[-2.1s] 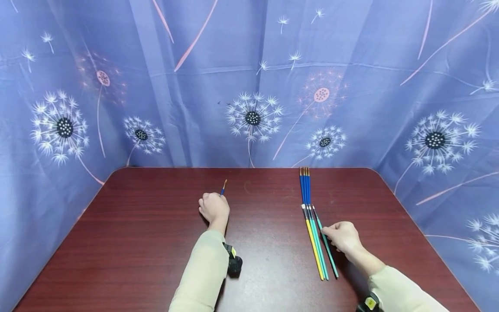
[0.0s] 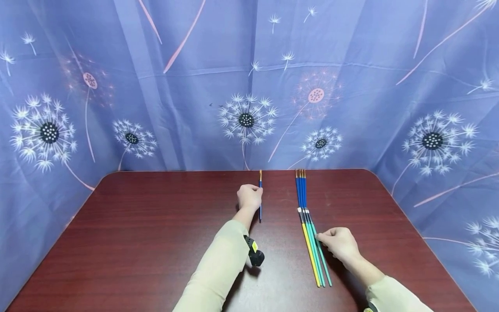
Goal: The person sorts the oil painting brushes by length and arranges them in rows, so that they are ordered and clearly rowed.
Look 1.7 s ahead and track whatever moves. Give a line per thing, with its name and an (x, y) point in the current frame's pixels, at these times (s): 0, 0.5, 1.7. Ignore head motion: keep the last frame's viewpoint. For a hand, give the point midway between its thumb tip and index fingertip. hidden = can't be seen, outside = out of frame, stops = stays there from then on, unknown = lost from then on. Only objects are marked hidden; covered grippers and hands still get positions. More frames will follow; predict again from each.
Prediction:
short blue paintbrush: (260, 197) (274, 195) (294, 192)
left hand: (264, 188) (275, 187) (297, 185)

